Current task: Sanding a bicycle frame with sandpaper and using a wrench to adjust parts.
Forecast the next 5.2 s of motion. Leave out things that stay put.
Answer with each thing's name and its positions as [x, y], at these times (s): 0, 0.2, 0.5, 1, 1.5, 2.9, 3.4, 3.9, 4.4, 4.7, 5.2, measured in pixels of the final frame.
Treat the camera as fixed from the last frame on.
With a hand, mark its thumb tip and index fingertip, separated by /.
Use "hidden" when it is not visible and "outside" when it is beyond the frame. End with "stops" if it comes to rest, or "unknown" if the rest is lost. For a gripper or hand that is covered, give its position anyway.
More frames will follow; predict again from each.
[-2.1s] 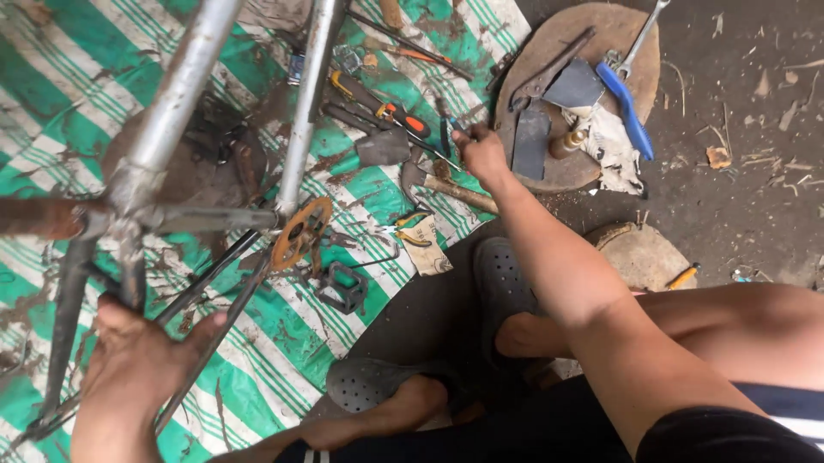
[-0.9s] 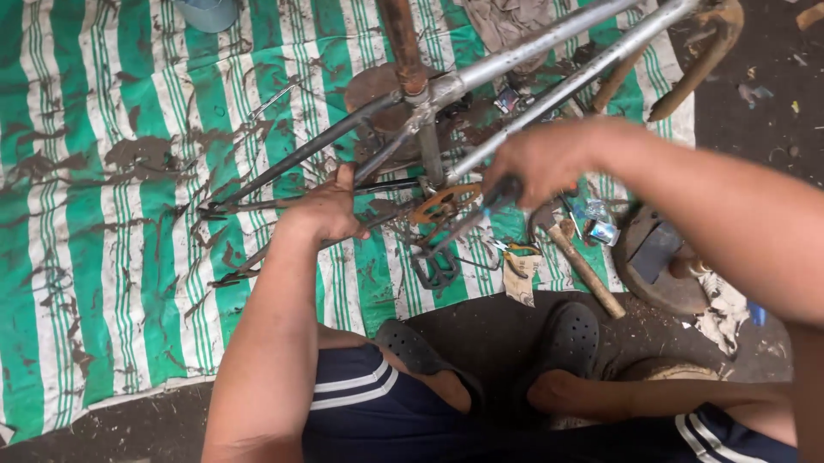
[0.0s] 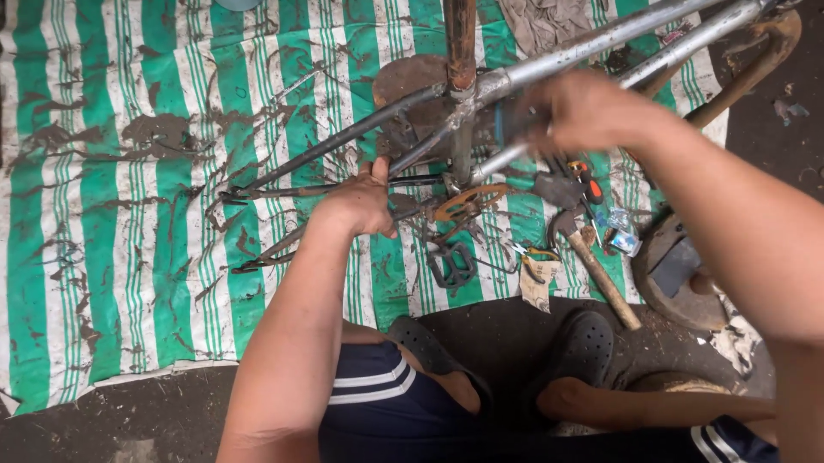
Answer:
pliers with black and blue handles: [502, 123] [499, 187] [498, 188] [494, 117] [469, 189] [526, 99] [551, 111] [549, 106] [526, 97] [524, 93] [506, 177]
silver bicycle frame: [471, 98] [473, 93] [475, 93] [477, 91] [481, 90] [495, 82] stops
left hand: [394, 234]/[378, 159] [396, 232]/[379, 157] [397, 231]/[379, 156] [395, 231]/[385, 159] [378, 225]/[362, 183] [371, 229]/[357, 192] [367, 227]/[357, 195] [368, 226]/[357, 192] [369, 226]/[358, 190] [375, 224]/[357, 192] [376, 222]/[360, 189]
right hand: [539, 172]/[522, 143] [533, 184]/[516, 155] [526, 185]/[511, 158] [518, 159]/[539, 146] [509, 216]/[505, 185] [531, 152]/[565, 134] [559, 142]/[573, 115] [563, 133]/[584, 109] [543, 146]/[555, 114] [534, 138]/[566, 114] [518, 185]/[539, 154]

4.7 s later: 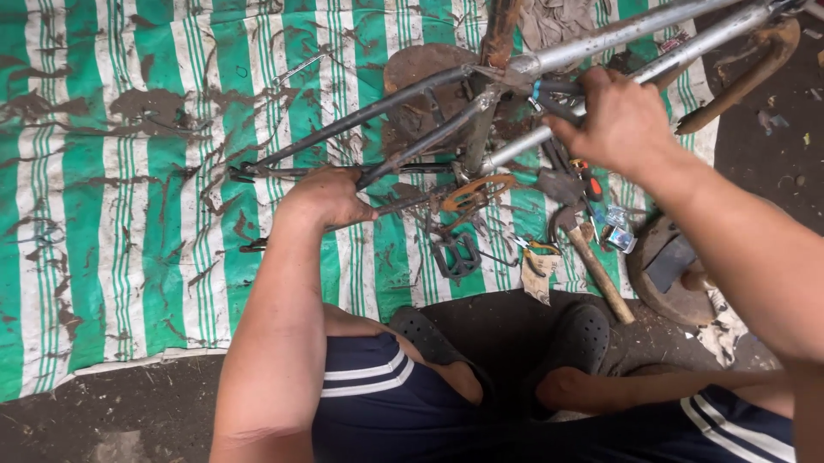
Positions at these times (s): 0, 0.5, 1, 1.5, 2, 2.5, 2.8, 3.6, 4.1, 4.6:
pliers with black and blue handles: [536, 93] [515, 176] [515, 187] [538, 108] [569, 108] [555, 102] [532, 110] [581, 75] [549, 90] [610, 241]
silver bicycle frame: [500, 81] [505, 84] [503, 77] [503, 84] [497, 80] [493, 81] [492, 82] [490, 79] [498, 81] [483, 93]
left hand: [378, 219]/[359, 186] [379, 217]/[361, 183] [375, 220]/[363, 188] [375, 215]/[358, 189] [381, 212]/[355, 195] [376, 219]/[351, 197] [377, 217]/[352, 193] [380, 212]/[354, 192] [383, 212]/[356, 194] [381, 191]/[353, 159]
right hand: [544, 138]/[575, 116] [528, 184]/[548, 155] [540, 180]/[558, 158] [555, 124]/[594, 122] [578, 140]/[621, 127] [567, 130]/[627, 119] [546, 137]/[597, 111] [573, 114]/[576, 94] [570, 113]/[591, 108] [605, 252]/[631, 254]

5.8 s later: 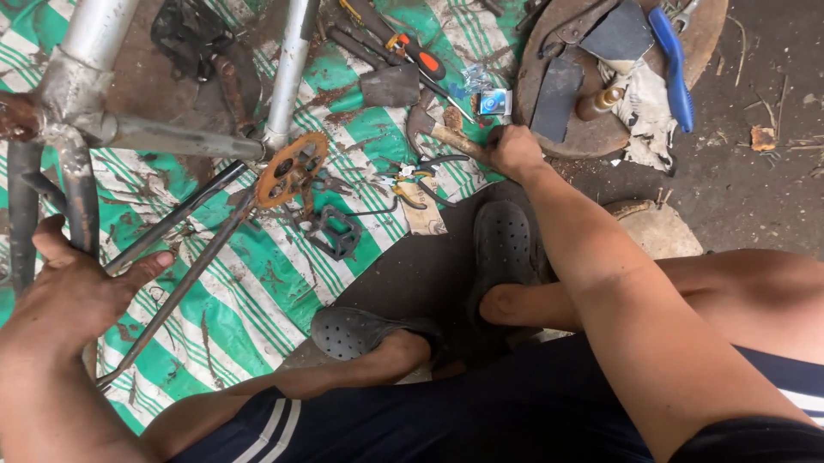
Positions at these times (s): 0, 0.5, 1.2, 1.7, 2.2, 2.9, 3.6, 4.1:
silver combination wrench: [685, 13] [685, 13] [685, 13] outside [601, 37] [281, 176] [254, 64] [268, 115]
silver bicycle frame: [71, 109] [81, 116] [98, 128] [65, 117] [137, 82] [152, 40] [160, 46] [155, 48]
left hand: [159, 259]/[47, 244] [163, 264]/[51, 236] [182, 262]/[96, 220] [161, 251]/[79, 214] [206, 248]/[112, 208] [193, 295]/[121, 241] [202, 288]/[119, 235] [200, 285]/[125, 236]
right hand: [481, 152]/[493, 149] [491, 105]/[500, 97] [713, 31]/[720, 42] [707, 14]/[731, 19] [590, 186]/[629, 182] [259, 165]/[267, 169] [278, 84]/[279, 86] [272, 146]/[269, 133]

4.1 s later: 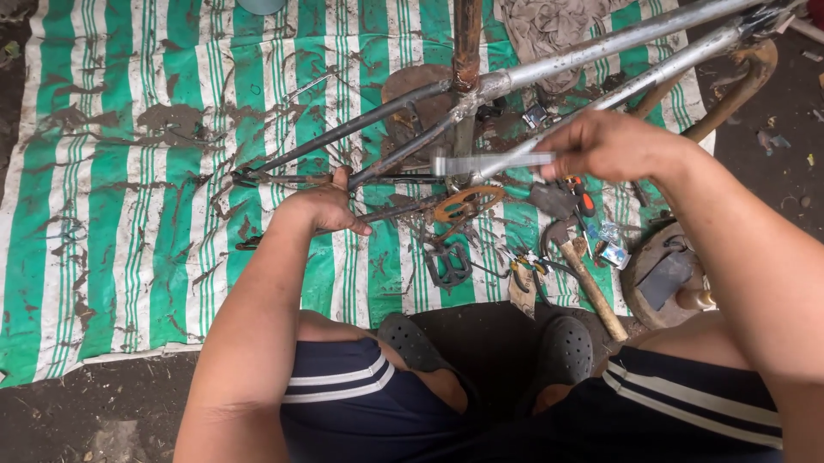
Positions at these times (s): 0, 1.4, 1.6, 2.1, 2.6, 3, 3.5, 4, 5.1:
silver combination wrench: [496, 162] [506, 88] [495, 144] [481, 158] [497, 124] [499, 131] [518, 114] [488, 122] [493, 124]
silver bicycle frame: [474, 95] [474, 92] [474, 94] [476, 95] [475, 96] [472, 94] [464, 87] [459, 86] [457, 85]
left hand: [372, 232]/[344, 174] [372, 228]/[343, 173] [372, 227]/[344, 172] [373, 225]/[345, 172] [371, 225]/[343, 172] [371, 222]/[344, 173] [363, 215]/[335, 170] [360, 215]/[330, 168] [360, 216]/[329, 167]
right hand: [546, 171]/[537, 165] [539, 131]/[545, 133] [534, 160]/[534, 160] [531, 161]/[531, 170] [538, 146]/[541, 152] [551, 136]/[548, 147] [529, 140]/[521, 142] [512, 153]/[512, 161] [509, 150]/[509, 156]

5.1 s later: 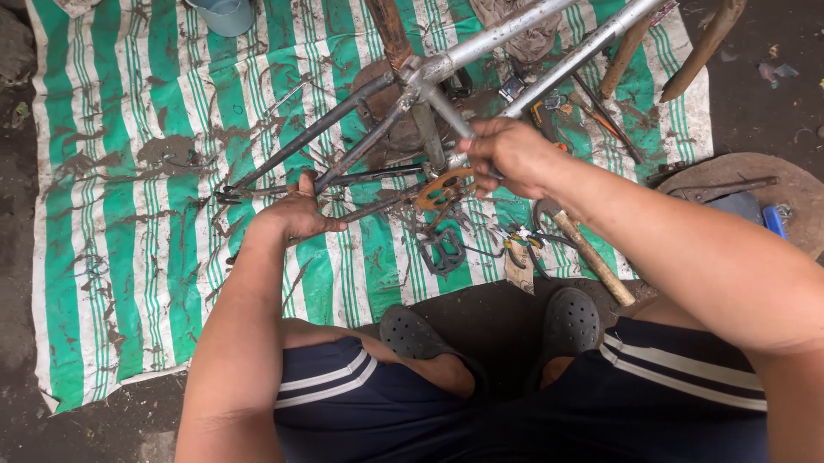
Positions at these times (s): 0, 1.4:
silver combination wrench: [449, 113] [498, 71]
right hand: [461, 137]/[463, 143] [469, 113]/[470, 119]

